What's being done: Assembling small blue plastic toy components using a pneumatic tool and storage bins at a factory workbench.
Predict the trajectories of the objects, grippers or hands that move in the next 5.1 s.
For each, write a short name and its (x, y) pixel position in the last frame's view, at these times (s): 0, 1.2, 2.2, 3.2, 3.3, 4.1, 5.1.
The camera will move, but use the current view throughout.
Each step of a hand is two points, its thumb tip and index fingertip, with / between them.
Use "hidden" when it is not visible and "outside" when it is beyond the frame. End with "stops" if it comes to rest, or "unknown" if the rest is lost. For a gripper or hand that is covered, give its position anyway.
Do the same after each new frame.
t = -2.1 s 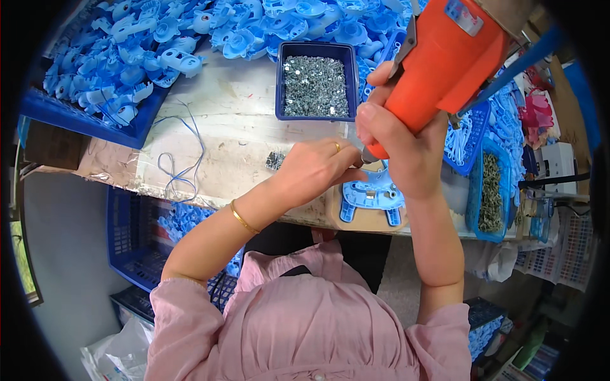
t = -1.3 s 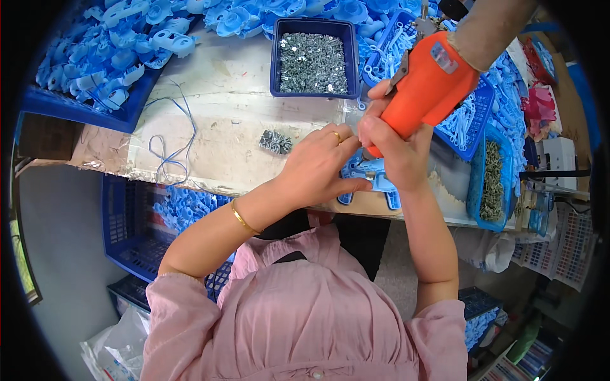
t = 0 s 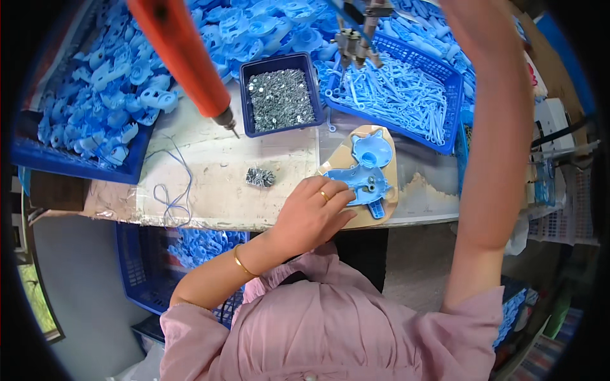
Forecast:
black pneumatic tool with metal nozzle: (360, 27) (466, 107) outside stops
small blue toy leg: hidden hidden hidden (378, 206) (373, 205) (327, 202) (330, 201)
left hand: (348, 213)/(350, 196) (358, 206)/(362, 196) (256, 268)/(250, 239) (380, 224)/(387, 204) (372, 222)/(380, 202) (323, 219)/(329, 199) (318, 222)/(326, 204)

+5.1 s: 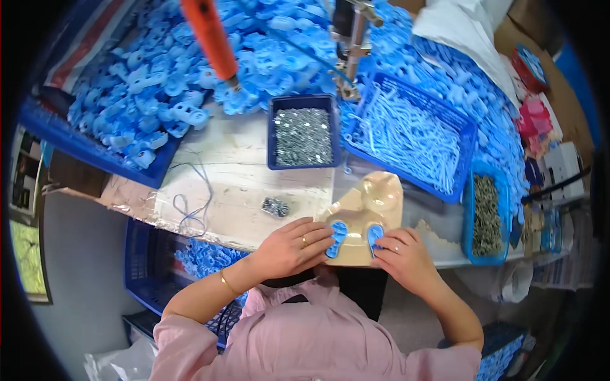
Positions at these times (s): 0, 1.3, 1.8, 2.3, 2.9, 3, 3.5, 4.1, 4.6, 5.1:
blue cat-shaped toy shell: hidden (332, 226) (360, 218) (362, 215) (370, 219) (370, 218) (379, 218) (371, 211) stops
thin blue rod with ring end: hidden hidden hidden hidden hidden hidden (405, 184) (395, 236) (390, 237) (385, 234)
left hand: (323, 255)/(333, 240) (334, 267)/(338, 261) (332, 249)/(337, 203) (332, 249)/(338, 205) (345, 252)/(354, 223) (346, 251)/(355, 223) (380, 225)/(383, 197) (384, 244)/(389, 238) (378, 245)/(383, 241) (374, 243)/(378, 240)
right hand: (376, 265)/(377, 256) (395, 244)/(394, 240) (366, 250)/(353, 232) (363, 247)/(351, 236) (433, 138)/(431, 131) (440, 130)/(440, 124) (428, 182)/(422, 177) (485, 206)/(489, 199) (482, 211)/(486, 205) (495, 209)/(491, 203)

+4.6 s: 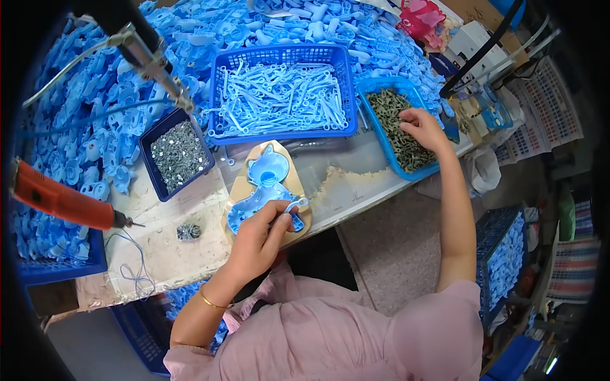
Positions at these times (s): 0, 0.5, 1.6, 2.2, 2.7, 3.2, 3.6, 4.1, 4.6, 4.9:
orange electric screwdriver: (65, 202) (65, 202) (65, 202) (65, 202) (65, 202) (65, 202) (65, 202) (92, 97) (122, 108) (142, 100)
blue cat-shaped toy shell: (263, 191) (263, 191) (263, 191) (263, 191) (263, 202) (265, 202) (266, 202) (226, 222) stops
thin blue rod with ring end: (295, 204) (289, 204) (290, 201) (284, 215) (262, 210) stops
small metal spring: hidden hidden (296, 190) (289, 208) (284, 204) hidden hidden hidden hidden hidden
left hand: (287, 218)/(293, 211) (281, 218)/(287, 213) (289, 206)/(282, 202) (287, 221)/(285, 218) (256, 221)/(242, 196) (255, 220)/(247, 202) (255, 216)/(249, 214) (202, 196)/(199, 196) (199, 168)/(188, 167) (190, 163)/(182, 168)
right hand: (401, 126)/(402, 118) (413, 118)/(406, 114) (297, 185)/(293, 186) (291, 205)/(286, 205) (285, 201)/(279, 186) (283, 202)/(276, 191) (286, 195)/(283, 187) (86, 86)/(94, 41) (120, 153)/(124, 117) (139, 152)/(142, 124)

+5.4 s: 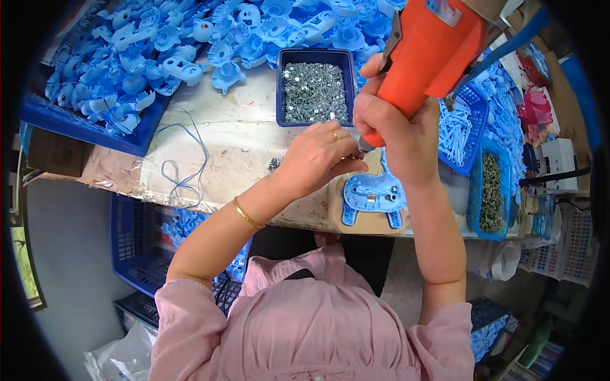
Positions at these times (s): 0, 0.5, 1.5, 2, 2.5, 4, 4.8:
orange electric screwdriver: (424, 59) (431, 70) (418, 123) (410, 107) (271, 15) stops
black pneumatic tool with metal nozzle: (408, 49) (408, 49) (408, 49) (405, 40) (403, 31) outside outside
blue cat-shaped toy shell: (376, 190) (376, 190) (371, 196) (370, 195) (393, 186) (303, 266) hidden
left hand: (362, 168)/(352, 156) (363, 172)/(353, 161) (365, 200)/(361, 167) (367, 200)/(358, 160) (364, 221)/(373, 205) (249, 281)/(252, 265) (429, 211)/(450, 172)
right hand: (359, 101)/(361, 72) (364, 110)/(365, 81) (367, 153)/(371, 133) (357, 146)/(362, 111) unknown

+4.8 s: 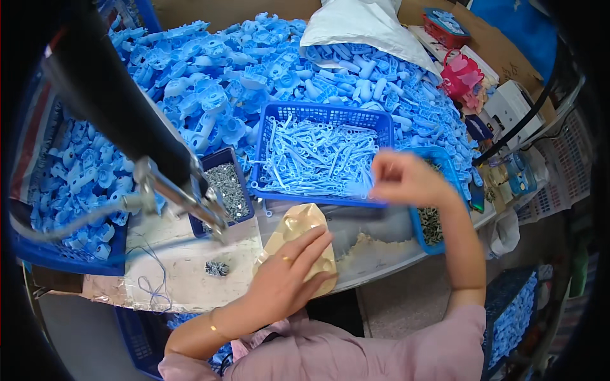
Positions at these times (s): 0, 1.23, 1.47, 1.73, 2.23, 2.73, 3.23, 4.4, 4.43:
blue cat-shaped toy shell: hidden hidden hidden hidden hidden (259, 60) (285, 262) (289, 258) (289, 257)
small blue toy leg: (358, 189) (278, 285) (280, 281) (280, 278) (279, 279) (284, 272) hidden hidden hidden
small blue toy leg: hidden (320, 101) (312, 252) (316, 268) (320, 277) stops
left hand: (331, 273)/(331, 234) (277, 303)/(281, 286) (280, 302)/(283, 285) (280, 300)/(283, 283) (277, 303)/(277, 287) (286, 302)/(288, 287) (281, 307)/(287, 294) (280, 302)/(286, 293) (281, 302)/(286, 294)
right hand: (371, 193)/(378, 185) (339, 110)/(330, 103) (328, 248)/(316, 249) (334, 267)/(320, 269) (244, 121)/(235, 99) (261, 66)/(269, 56) (287, 295)/(277, 274) (316, 280)/(294, 277) (316, 280)/(294, 277)

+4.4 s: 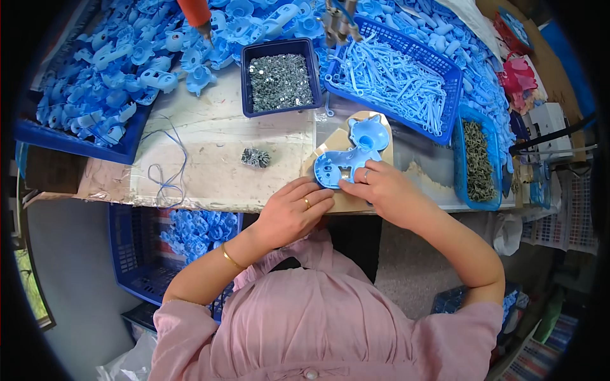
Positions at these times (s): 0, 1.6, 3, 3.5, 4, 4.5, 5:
thin blue rod with ring end: hidden (393, 173) (377, 179) (369, 181) (347, 169) stops
small metal spring: hidden hidden (386, 174) (376, 182) (366, 172) hidden hidden
left hand: (318, 211)/(331, 201) (382, 183)/(379, 186) (374, 183)/(363, 181) (364, 187)/(362, 181) (334, 178)/(334, 149) (333, 174)/(332, 157) (333, 176)/(333, 171)
right hand: (363, 194)/(342, 185) (414, 172)/(413, 162) (386, 169)/(387, 177) (379, 179)/(378, 181) (371, 171)/(372, 160) (371, 170)/(371, 160) (370, 178)/(366, 165)

